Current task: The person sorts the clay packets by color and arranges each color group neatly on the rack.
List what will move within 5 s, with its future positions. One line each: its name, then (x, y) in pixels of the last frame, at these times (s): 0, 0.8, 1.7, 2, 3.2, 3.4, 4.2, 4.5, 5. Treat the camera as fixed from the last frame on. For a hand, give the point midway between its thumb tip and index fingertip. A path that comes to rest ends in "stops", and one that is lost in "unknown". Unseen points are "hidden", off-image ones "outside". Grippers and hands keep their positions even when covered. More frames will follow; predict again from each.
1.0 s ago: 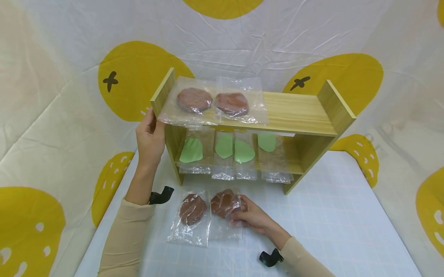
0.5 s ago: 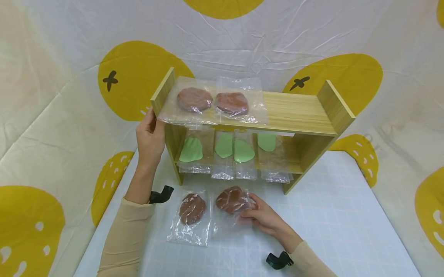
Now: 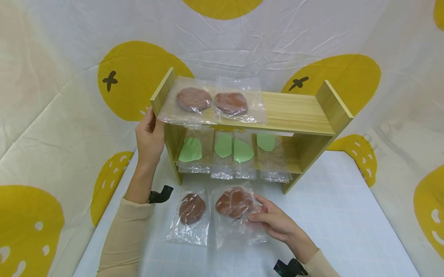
brown clay packet in clear plastic: (236, 208) (264, 198) (291, 99) (286, 87) (271, 94) (270, 95) (271, 99) stops
right hand: (250, 207) (278, 191) (309, 99) (302, 86) (285, 87) (285, 88) (299, 87) (291, 108) (272, 138)

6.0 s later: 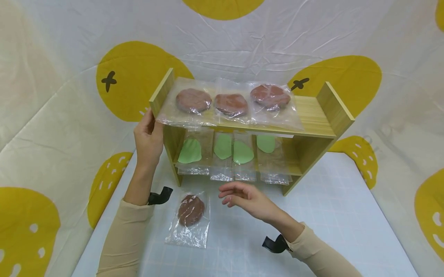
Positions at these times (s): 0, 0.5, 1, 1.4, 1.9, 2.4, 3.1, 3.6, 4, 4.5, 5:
brown clay packet in clear plastic: (190, 215) (190, 215) (190, 215) (190, 215) (191, 214) (199, 212) (207, 208) (208, 210) (211, 213) (219, 217) (222, 219)
right hand: (222, 195) (219, 203) (215, 201) (208, 204) (208, 207) (212, 203) (213, 206) (220, 207) (222, 209) (232, 213) (236, 215)

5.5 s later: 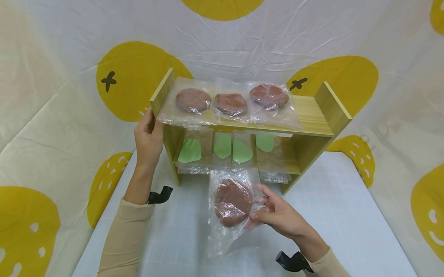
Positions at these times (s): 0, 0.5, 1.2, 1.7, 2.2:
brown clay packet in clear plastic: (233, 206) (261, 181) (329, 80) (314, 75) (308, 87)
right hand: (249, 204) (278, 181) (351, 81) (335, 69) (324, 76)

